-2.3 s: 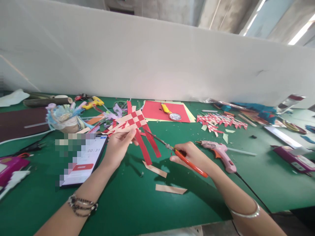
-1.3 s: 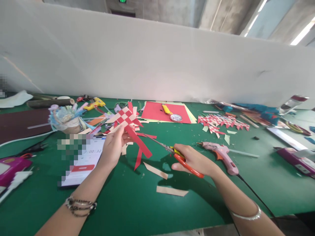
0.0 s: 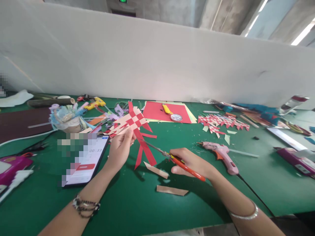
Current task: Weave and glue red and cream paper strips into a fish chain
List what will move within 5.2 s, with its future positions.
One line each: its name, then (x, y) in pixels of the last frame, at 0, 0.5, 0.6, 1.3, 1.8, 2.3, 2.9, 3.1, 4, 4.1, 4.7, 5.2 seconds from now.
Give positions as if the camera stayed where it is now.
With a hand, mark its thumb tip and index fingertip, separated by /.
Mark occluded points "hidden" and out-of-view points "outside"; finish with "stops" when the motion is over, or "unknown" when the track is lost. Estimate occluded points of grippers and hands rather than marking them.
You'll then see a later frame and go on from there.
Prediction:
red and cream woven paper fish: (135, 121) (132, 124) (132, 123) (134, 119) (136, 122) (139, 124) (140, 125) (140, 125) (140, 125) (140, 125) (135, 121) (157, 137)
scissors with red and yellow handles: (170, 156) (171, 156) (171, 157) (175, 153) (174, 155) (174, 156) (174, 156) (174, 157) (175, 156) (175, 156) (176, 151) (173, 153)
left hand: (133, 128)/(130, 144) (126, 128)/(132, 140) (128, 129)/(129, 141) (129, 128)/(132, 139) (131, 130)/(133, 141) (133, 133)/(136, 142) (134, 133)/(133, 145) (135, 133)/(135, 145) (135, 133)/(139, 142) (135, 133)/(139, 142) (131, 130)/(135, 139) (148, 147)/(145, 162)
right hand: (171, 171)/(179, 165) (169, 169)/(180, 165) (169, 170)/(179, 166) (173, 165)/(183, 161) (175, 170)/(182, 163) (172, 168)/(183, 164) (172, 167)/(184, 165) (172, 167)/(184, 165) (172, 167)/(187, 165) (172, 166)/(187, 165) (173, 158)/(184, 159) (162, 137)/(162, 140)

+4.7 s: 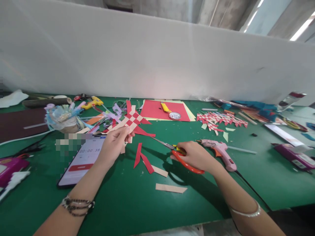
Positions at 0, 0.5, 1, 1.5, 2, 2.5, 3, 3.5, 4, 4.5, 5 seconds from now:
red and cream woven paper fish: (132, 120) (155, 136) (161, 122) (157, 123) (159, 131) (146, 122) (131, 113) (135, 117) (138, 119) stops
scissors with red and yellow handles: (174, 149) (171, 152) (171, 152) (171, 152) (171, 152) (170, 151) (180, 142) (176, 153) (176, 155) stops
left hand: (128, 129)/(132, 138) (146, 146)/(143, 161) (97, 144)/(101, 136) (148, 138)/(150, 140) (151, 139)/(153, 150) (140, 133)/(145, 142) (123, 125)/(131, 132) (128, 127)/(135, 135) (131, 130)/(138, 136) stops
right hand: (172, 156)/(183, 158) (160, 135)/(160, 139) (166, 120)/(165, 127) (162, 124)/(162, 125) (167, 130)/(165, 132) (178, 158)/(178, 154) (177, 151)/(186, 152) (172, 165)/(185, 162) (172, 167)/(185, 163) (173, 167)/(188, 163) (173, 168)/(189, 164)

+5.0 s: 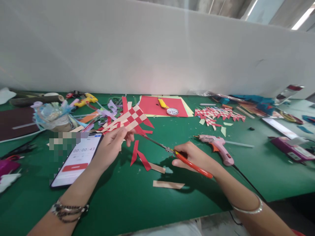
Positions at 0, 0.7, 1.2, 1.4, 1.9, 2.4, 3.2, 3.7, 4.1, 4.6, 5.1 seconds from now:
red and cream woven paper fish: (134, 117) (135, 117) (136, 118) (137, 118) (134, 116) (135, 118) (149, 127) (149, 129) (152, 126) (146, 132) (145, 138)
scissors with red and yellow handles: (174, 152) (174, 151) (174, 152) (174, 152) (174, 153) (169, 161) stops
left hand: (127, 128)/(134, 135) (127, 128)/(133, 135) (129, 130)/(135, 137) (130, 130)/(134, 139) (126, 128)/(132, 136) (130, 129)/(138, 138) (152, 149)/(154, 149) (144, 138)/(151, 149) (133, 129)/(139, 132) (137, 133)/(138, 132) (142, 139)/(138, 150)
right hand: (169, 165)/(186, 161) (172, 168)/(185, 160) (171, 166)/(184, 161) (171, 165)/(184, 161) (170, 164)/(186, 161) (173, 160)/(175, 158) (154, 128)/(156, 134) (155, 127)/(156, 135) (157, 125)/(158, 129) (151, 131)/(153, 132) (150, 134)/(150, 136)

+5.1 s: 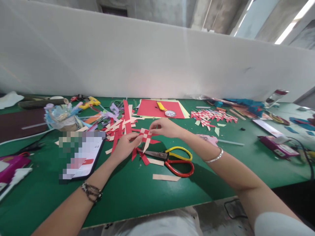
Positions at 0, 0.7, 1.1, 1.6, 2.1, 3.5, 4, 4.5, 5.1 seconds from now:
red and cream woven paper fish: (146, 136) (148, 138) (140, 131) (138, 148) (178, 194) (153, 145) (161, 160) (158, 159) (158, 158)
scissors with red and yellow handles: (166, 157) (166, 157) (166, 156) (164, 150) (165, 124) (151, 136) (149, 134) stops
left hand: (143, 136)/(140, 146) (142, 136)/(143, 138) (136, 128)/(135, 132) (134, 143)/(132, 148) (177, 185)/(183, 188) (148, 140)/(148, 146) (156, 158)/(161, 164) (152, 159)/(156, 162) (82, 137)/(95, 133)
right hand: (150, 132)/(150, 134) (158, 146)/(156, 150) (162, 157)/(162, 155) (160, 151)/(160, 149) (162, 126)/(160, 127) (141, 128)/(141, 127) (167, 114)/(168, 112) unknown

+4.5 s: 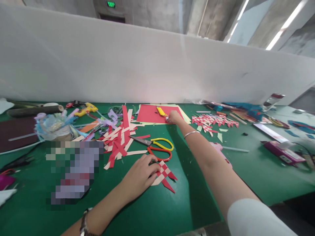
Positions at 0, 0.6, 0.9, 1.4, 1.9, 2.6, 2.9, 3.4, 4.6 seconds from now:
red and cream woven paper fish: (162, 172) (163, 171) (163, 171) (163, 171) (163, 171) (163, 174) (170, 177) (174, 178) (174, 178)
small googly eye: hidden hidden (162, 111) (156, 152) (157, 158) (156, 170) (154, 172) (162, 173) (164, 170)
left hand: (156, 172)/(160, 176) (77, 150)/(92, 144) (83, 156)/(92, 149) (158, 155)/(156, 152) (158, 161)/(157, 160) (156, 170)/(158, 172) (156, 173)/(156, 175) (165, 175)/(161, 175) (163, 172)/(166, 172)

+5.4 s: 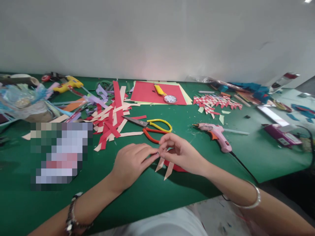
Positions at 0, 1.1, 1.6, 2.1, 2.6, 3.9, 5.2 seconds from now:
pink hot glue gun: (216, 132) (217, 128) (198, 136) (194, 137) (193, 137) (202, 135) (204, 135)
small googly eye: (158, 154) (165, 167) (155, 148) (156, 149) (162, 160) (163, 160) (167, 149)
left hand: (158, 155)/(156, 155) (164, 167)/(165, 167) (155, 148)/(153, 149) (156, 151)/(155, 151) (163, 162)/(163, 162) (163, 161)/(163, 163) (167, 150)/(167, 145)
right hand: (162, 155)/(163, 147) (222, 141)/(222, 136) (197, 150)/(204, 140) (195, 150)/(199, 140) (196, 150)/(199, 140) (197, 151)/(202, 142) (173, 168)/(176, 157)

